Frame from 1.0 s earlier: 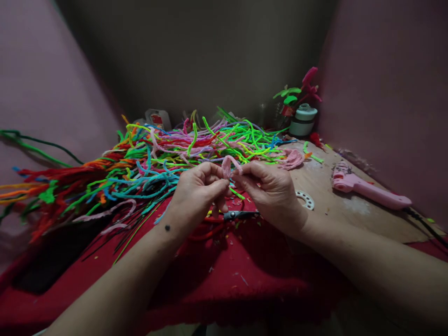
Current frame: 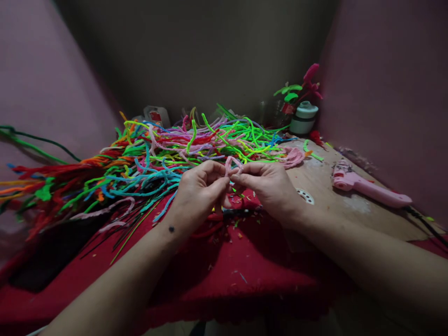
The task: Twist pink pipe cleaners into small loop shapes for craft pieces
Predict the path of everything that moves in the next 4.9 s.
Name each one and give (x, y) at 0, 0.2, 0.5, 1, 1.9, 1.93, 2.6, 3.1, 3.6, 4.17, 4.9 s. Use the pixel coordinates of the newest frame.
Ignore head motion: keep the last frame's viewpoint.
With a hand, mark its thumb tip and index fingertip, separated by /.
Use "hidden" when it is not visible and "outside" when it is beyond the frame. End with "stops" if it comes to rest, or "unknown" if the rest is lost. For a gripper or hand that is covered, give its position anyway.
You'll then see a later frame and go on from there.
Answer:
looped pink pipe cleaner: (231, 167) (229, 160) (230, 161) (236, 173) (238, 172) (237, 173) (234, 170) (228, 187) (226, 191) (228, 189) (230, 188)
left hand: (236, 180)/(232, 177) (233, 176)/(231, 171) (238, 178)/(232, 175) (235, 176)/(232, 185) (234, 176)/(230, 169) (238, 179)/(234, 173) (240, 185)/(234, 186) (230, 175)/(231, 176) (229, 178)/(227, 186) (234, 178)/(227, 182) (238, 184)/(226, 192)
right hand: (232, 175)/(230, 180) (237, 165)/(230, 171) (234, 171)/(234, 181) (239, 162)/(239, 175) (236, 167)/(238, 176) (236, 168)/(238, 176) (235, 172)/(234, 181) (224, 185)/(232, 199) (225, 192)/(229, 203) (225, 181)/(227, 193) (233, 190)/(234, 202)

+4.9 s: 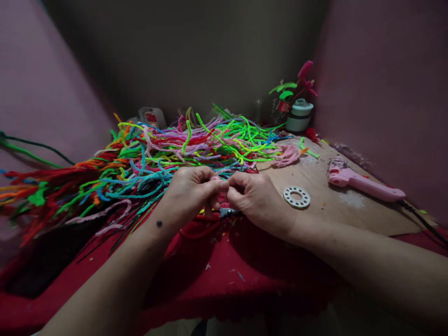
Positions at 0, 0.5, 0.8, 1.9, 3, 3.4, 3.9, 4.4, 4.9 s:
looped pink pipe cleaner: (225, 188) (224, 193) (221, 189) (227, 192) (225, 190) (228, 173) (238, 161) (236, 166) (223, 171)
left hand: (233, 182)/(221, 191) (228, 183)/(219, 190) (227, 184)/(214, 190) (225, 180)/(223, 187) (227, 180)/(224, 189) (228, 182)/(226, 187) (218, 169)/(213, 183) (246, 181)/(239, 193) (222, 167)/(215, 178)
right hand: (229, 189)/(230, 201) (220, 195)/(227, 201) (219, 195)/(226, 205) (222, 194)/(228, 204) (220, 193)/(226, 207) (222, 176)/(229, 189) (231, 162)/(237, 174) (229, 161)/(234, 176) (220, 176)/(222, 180)

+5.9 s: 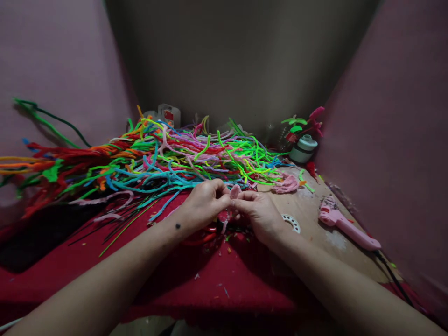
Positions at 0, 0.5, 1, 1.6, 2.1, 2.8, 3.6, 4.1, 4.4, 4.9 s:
looped pink pipe cleaner: (233, 197) (235, 204) (236, 207) (238, 192) (240, 190) (243, 191) (245, 190) (241, 189) (245, 187) (243, 186)
left hand: (237, 194)/(229, 201) (238, 197)/(238, 200) (236, 192)/(236, 201) (235, 198)/(228, 203) (238, 195)/(234, 192) (235, 196)/(240, 198) (238, 201)/(233, 205) (233, 191)/(235, 206) (236, 201)/(231, 209) (238, 200)/(235, 214)
right hand: (228, 203)/(232, 207) (226, 208)/(232, 218) (227, 207)/(236, 220) (236, 194)/(239, 200) (238, 191)/(239, 194) (239, 191)/(242, 196) (237, 195)/(245, 202) (238, 191)/(240, 198) (243, 189)/(247, 197) (238, 192)/(240, 199)

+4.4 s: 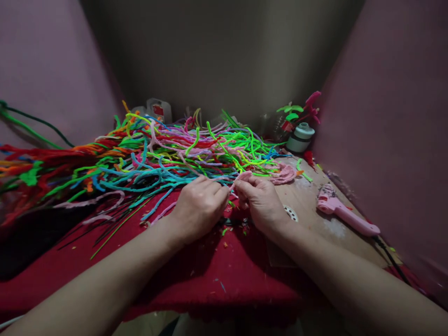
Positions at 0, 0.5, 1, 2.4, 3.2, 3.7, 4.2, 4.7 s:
looped pink pipe cleaner: (238, 180) (235, 179) (234, 182) (278, 167) (285, 160) (283, 161) (281, 165) (286, 150)
left hand: (229, 194)/(225, 203) (231, 194)/(228, 208) (237, 197)/(229, 208) (278, 170)/(272, 175) (284, 165)/(274, 169) (282, 167)/(275, 171) (280, 163)/(277, 162) (283, 153)/(277, 155)
right hand: (235, 182)/(240, 190) (230, 185)/(233, 192) (234, 182)/(236, 183) (218, 208)/(230, 223) (216, 210)/(229, 222) (215, 212)/(228, 223) (216, 209)/(231, 220) (216, 211)/(232, 222)

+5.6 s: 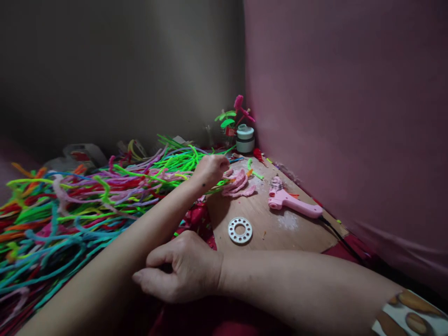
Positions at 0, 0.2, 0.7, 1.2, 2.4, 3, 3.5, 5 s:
long pink pipe cleaner: hidden hidden hidden (125, 201) (156, 226) (153, 226) (166, 215) (149, 244)
left hand: (228, 168)/(229, 169) (208, 165)/(209, 168) (121, 222)/(129, 218) (128, 222)/(136, 224) (133, 247)/(138, 255) (145, 243)/(143, 257) (132, 237)/(138, 244) (145, 229)/(155, 216)
right hand: (136, 283)/(166, 283) (140, 284)/(170, 287) (149, 255)/(176, 265) (148, 253)/(169, 265) (189, 186)/(185, 200) (164, 209)/(159, 205) (193, 190)/(190, 193) (156, 253)/(166, 261)

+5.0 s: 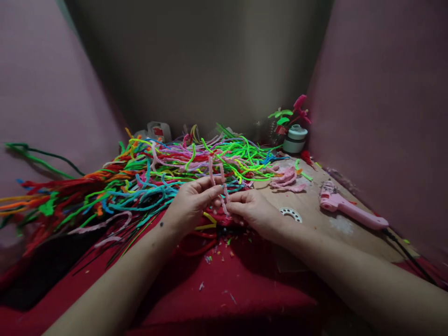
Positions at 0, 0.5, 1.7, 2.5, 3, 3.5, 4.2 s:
long pink pipe cleaner: (223, 201) (221, 204) (212, 195) (191, 239) (13, 183) (54, 179) (110, 174)
left hand: (224, 188)/(225, 182) (222, 186)/(223, 191) (192, 176)/(203, 190) (162, 272)/(169, 282) (19, 209)/(27, 206) (95, 160)/(85, 165) (220, 154)/(224, 157)
right hand: (227, 209)/(236, 217) (225, 212)/(229, 220) (242, 182)/(245, 184) (224, 208)/(225, 212) (222, 213)/(221, 218) (218, 220)/(219, 225) (217, 223)/(217, 231)

